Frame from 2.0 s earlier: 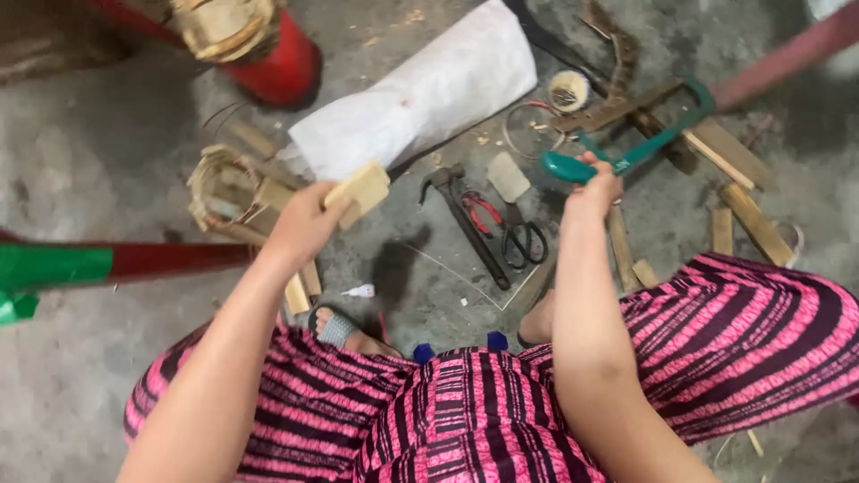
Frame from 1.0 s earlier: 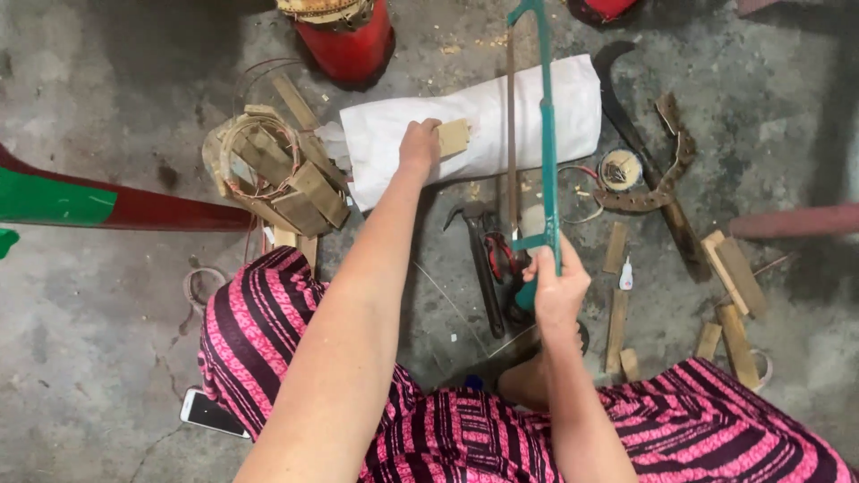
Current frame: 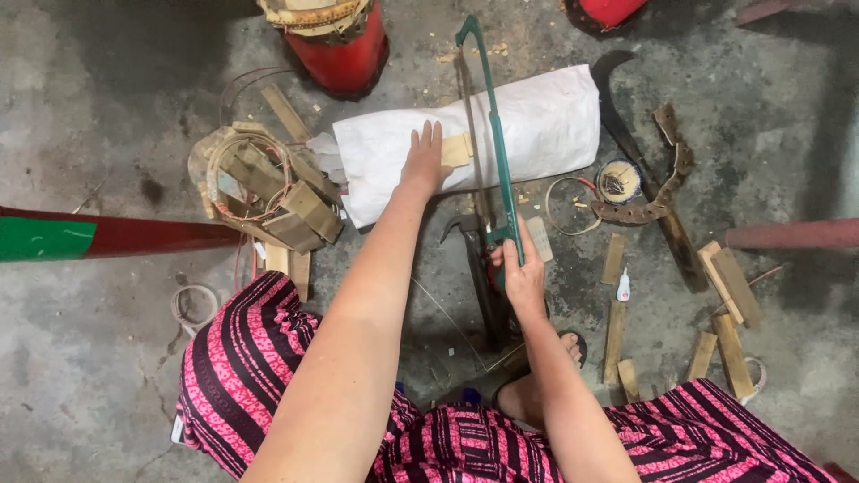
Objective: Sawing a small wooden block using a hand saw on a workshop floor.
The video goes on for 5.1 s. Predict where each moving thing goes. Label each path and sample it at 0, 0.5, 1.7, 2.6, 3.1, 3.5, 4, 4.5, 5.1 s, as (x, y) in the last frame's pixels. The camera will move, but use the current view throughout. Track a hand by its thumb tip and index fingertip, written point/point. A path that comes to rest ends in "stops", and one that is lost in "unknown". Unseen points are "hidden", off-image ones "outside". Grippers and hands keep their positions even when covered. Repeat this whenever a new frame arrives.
teal hacksaw: (494, 148) (491, 139) (481, 162) (478, 154) (469, 150) (473, 154) (465, 141) (462, 142) (453, 117)
small pale wooden block: (455, 150) (462, 146) (458, 157) (465, 157) (469, 147) (472, 147) (467, 146) (462, 147) (462, 153)
left hand: (450, 169)/(435, 126) (456, 163)/(445, 121) (443, 173)/(442, 141) (449, 163)/(446, 138) (452, 168)/(430, 142) (451, 154)/(434, 138) (448, 144)/(429, 137) (446, 119)/(435, 127) (437, 130)/(435, 119)
right hand: (510, 241)/(516, 219) (512, 237)/(518, 215) (500, 250)/(508, 232) (497, 250)/(503, 226) (490, 251)/(496, 225) (492, 254)/(499, 226) (488, 245)/(494, 215) (481, 245)/(488, 214) (470, 221)/(477, 191)

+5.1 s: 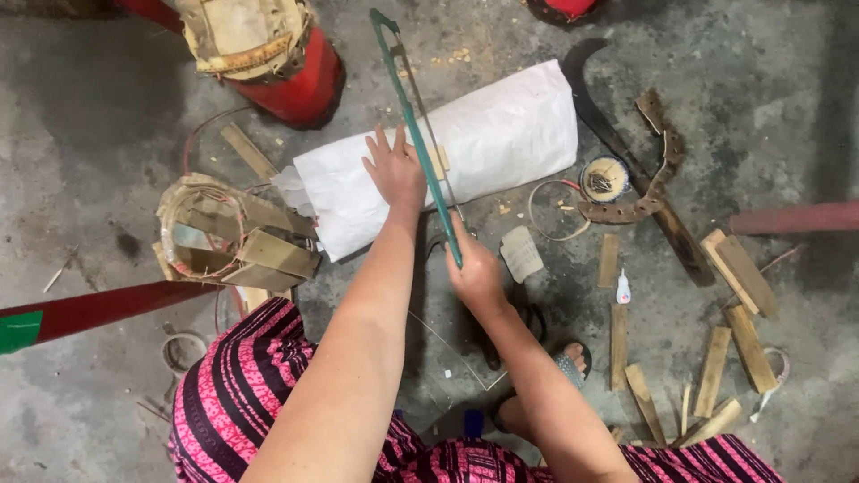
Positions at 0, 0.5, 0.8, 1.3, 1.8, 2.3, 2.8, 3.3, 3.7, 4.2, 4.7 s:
teal hacksaw: (417, 134) (416, 130) (441, 143) (422, 147) (424, 158) (416, 128) (432, 175) (427, 154) (428, 144) (442, 182) (430, 146)
right hand: (450, 245)/(454, 212) (438, 239)/(442, 206) (462, 255)/(467, 222) (445, 269)/(450, 225) (457, 279)/(460, 240) (445, 237)/(448, 202) (462, 295)/(466, 258) (455, 267)/(456, 231) (457, 255)/(458, 223) (474, 303)/(477, 266) (457, 251)/(459, 219)

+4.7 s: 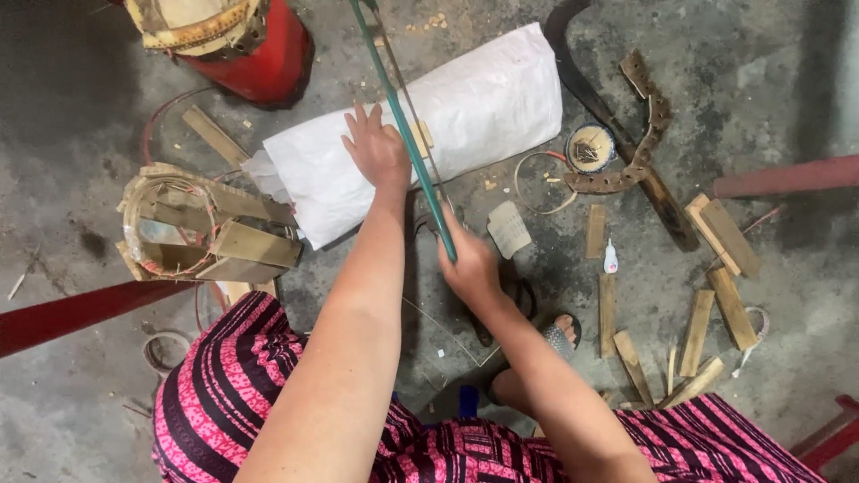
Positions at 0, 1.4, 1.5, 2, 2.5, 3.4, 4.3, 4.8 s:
teal hacksaw: (407, 127) (422, 160) (417, 154) (406, 107) (407, 107) (399, 106) (411, 145) (416, 146)
right hand: (442, 237)/(442, 204) (463, 282)/(465, 241) (453, 273)/(455, 232) (430, 213)/(433, 176) (433, 214)/(438, 175) (424, 207)/(432, 170) (448, 249)/(450, 217) (449, 251)/(451, 220)

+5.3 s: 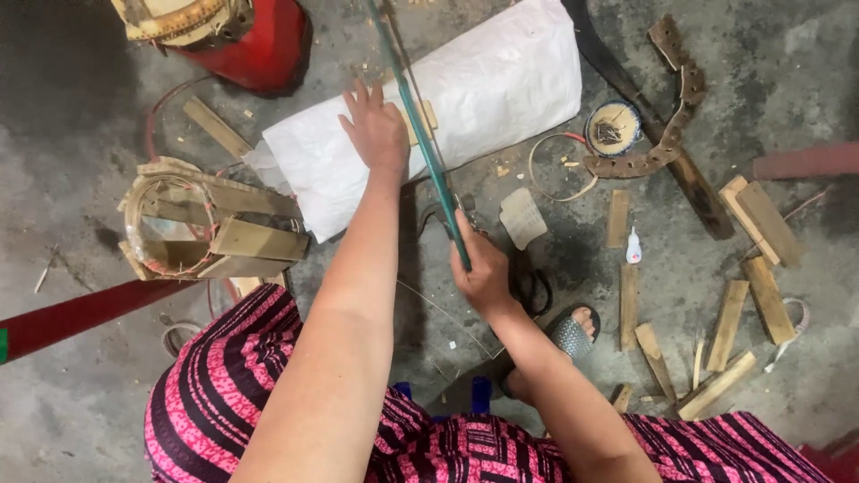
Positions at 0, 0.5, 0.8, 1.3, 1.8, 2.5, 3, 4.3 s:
teal hacksaw: (419, 131) (413, 111) (407, 121) (399, 110) (400, 103) (395, 90) (413, 116) (481, 173)
small pale wooden block: (420, 122) (424, 118) (417, 115) (414, 115) (412, 113) (412, 114) (418, 111) (430, 138)
left hand: (388, 110)/(380, 85) (388, 108)/(383, 86) (395, 93)/(381, 79) (394, 101)/(374, 82) (391, 96)/(375, 84) (386, 98)/(374, 81) (384, 102)/(379, 82) (425, 148)/(424, 134)
right hand: (457, 241)/(460, 211) (443, 219)/(448, 186) (443, 231)/(448, 197) (432, 226)/(436, 189) (436, 214)/(437, 178) (428, 191)/(431, 154) (454, 229)/(455, 190) (518, 286)/(525, 252)

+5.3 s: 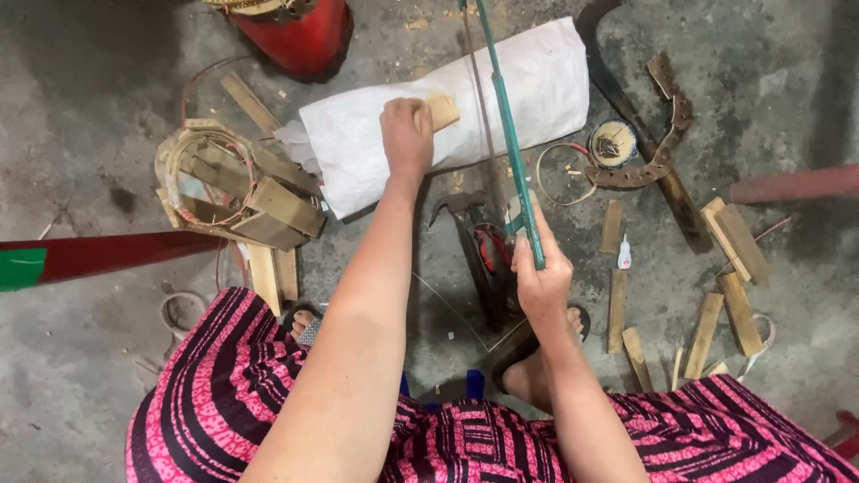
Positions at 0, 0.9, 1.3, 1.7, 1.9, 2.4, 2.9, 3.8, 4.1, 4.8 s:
teal hacksaw: (503, 127) (444, 101) (443, 101) (454, 93) (463, 91) (471, 85) (490, 100) (587, 220) (503, 219) (425, 180)
small pale wooden block: (439, 113) (433, 120) (441, 120) (434, 117) (433, 116) (431, 113) (430, 108) (395, 144) (368, 230) (360, 297)
left hand: (429, 108)/(423, 106) (425, 108)/(411, 101) (426, 106)/(418, 110) (422, 104)/(417, 109) (422, 102)/(414, 108) (423, 102)/(413, 103) (418, 94)/(412, 99) (400, 155)/(391, 145) (368, 226)/(359, 214) (355, 300)/(358, 287)
right hand: (522, 240)/(531, 206) (477, 204)/(481, 171) (471, 214)/(472, 183) (470, 210)/(469, 178) (475, 211)/(477, 178) (475, 203)/(474, 170) (495, 215)/(502, 178) (551, 297)/(571, 268) (483, 299)/(488, 271) (423, 285)/(423, 248)

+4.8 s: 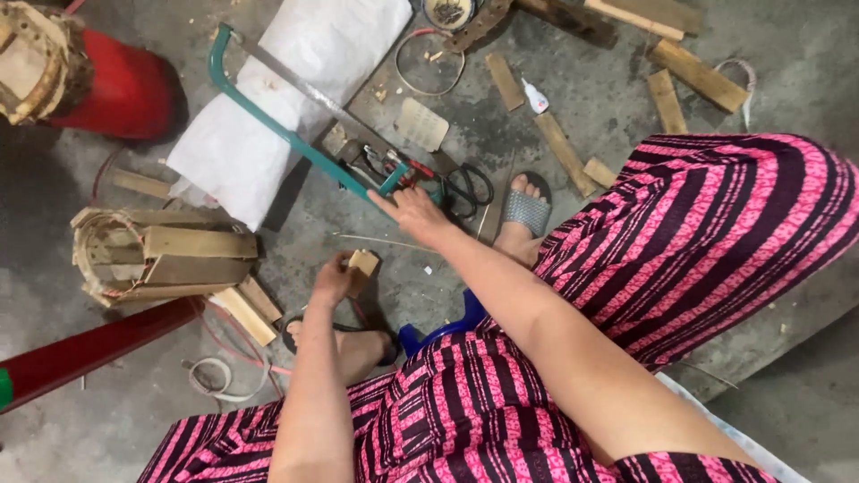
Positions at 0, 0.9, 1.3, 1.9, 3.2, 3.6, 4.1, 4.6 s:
teal hacksaw: (315, 131) (312, 113) (312, 113) (312, 113) (312, 113) (312, 113) (321, 99) (304, 65)
short brown wooden slat: (503, 81) (503, 81) (499, 55) (498, 70) (302, 172) (264, 187) (236, 159) (247, 105)
left hand: (354, 269)/(354, 259) (327, 276)/(317, 246) (364, 275)/(358, 244) (378, 281)/(374, 252) (303, 215)/(299, 181) (275, 208)/(263, 181) (260, 169)/(245, 153) (290, 124)/(260, 100)
right hand: (402, 225)/(369, 191) (513, 112)/(520, 98) (503, 105)/(507, 72) (490, 110)/(499, 93) (302, 197)/(316, 177) (334, 192)/(339, 186) (428, 186)/(409, 163) (380, 134)/(387, 141)

